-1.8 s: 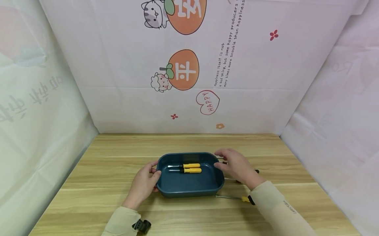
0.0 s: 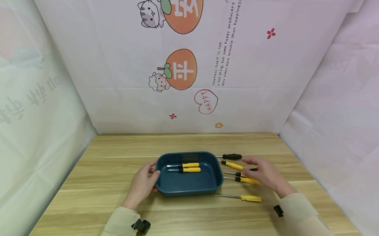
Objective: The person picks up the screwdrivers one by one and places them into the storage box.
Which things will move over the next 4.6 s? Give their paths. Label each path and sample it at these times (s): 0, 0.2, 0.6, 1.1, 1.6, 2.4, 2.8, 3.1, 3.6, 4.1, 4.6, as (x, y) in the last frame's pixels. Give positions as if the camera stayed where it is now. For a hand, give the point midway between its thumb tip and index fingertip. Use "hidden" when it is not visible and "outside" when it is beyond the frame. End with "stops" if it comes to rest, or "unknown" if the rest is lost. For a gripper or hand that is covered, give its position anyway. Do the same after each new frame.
yellow screwdriver with black collar: (241, 180) (241, 180) (241, 180) (241, 180) (241, 180) (241, 180) (241, 180) (241, 180) (241, 180) (243, 176) (245, 169)
right hand: (246, 165) (248, 168) (251, 172) (253, 176) (253, 181) (254, 183) (254, 185) (254, 185) (253, 185) (254, 181) (256, 174)

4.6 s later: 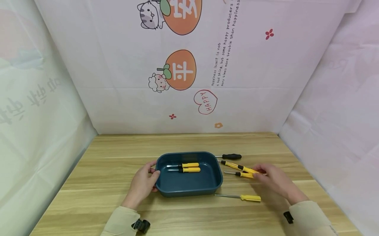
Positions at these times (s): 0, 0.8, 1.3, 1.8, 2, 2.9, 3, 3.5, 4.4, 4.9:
yellow screwdriver with black collar: (244, 168) (233, 163) (224, 161) (215, 160) (212, 160) (199, 162) (198, 162) (193, 164) (187, 170) (186, 171)
right hand: (255, 174) (245, 168) (237, 166) (228, 165) (225, 164) (212, 165) (211, 165) (206, 167) (201, 171) (199, 172)

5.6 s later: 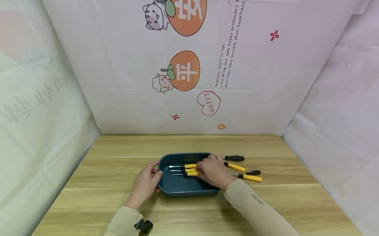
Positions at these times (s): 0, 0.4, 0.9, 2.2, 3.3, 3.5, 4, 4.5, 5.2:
right hand: (201, 174) (199, 175) (199, 175) (198, 173) (198, 167) (200, 165) (208, 164) (218, 163) (234, 165)

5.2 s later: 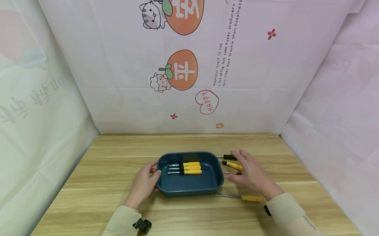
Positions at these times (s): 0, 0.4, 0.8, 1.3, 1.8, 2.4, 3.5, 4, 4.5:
right hand: (232, 164) (240, 166) (244, 169) (249, 172) (250, 173) (251, 177) stops

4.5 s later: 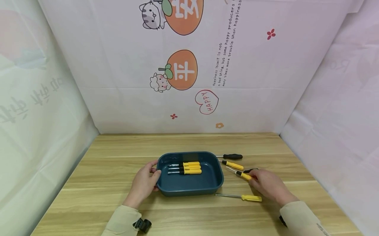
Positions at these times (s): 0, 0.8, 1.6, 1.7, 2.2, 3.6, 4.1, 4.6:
yellow screwdriver with black collar: (242, 174) (238, 163) (226, 159) (224, 158) (213, 157) (192, 163) (188, 168) (186, 172)
right hand: (252, 180) (248, 170) (237, 165) (235, 165) (224, 163) (204, 166) (199, 169) (197, 173)

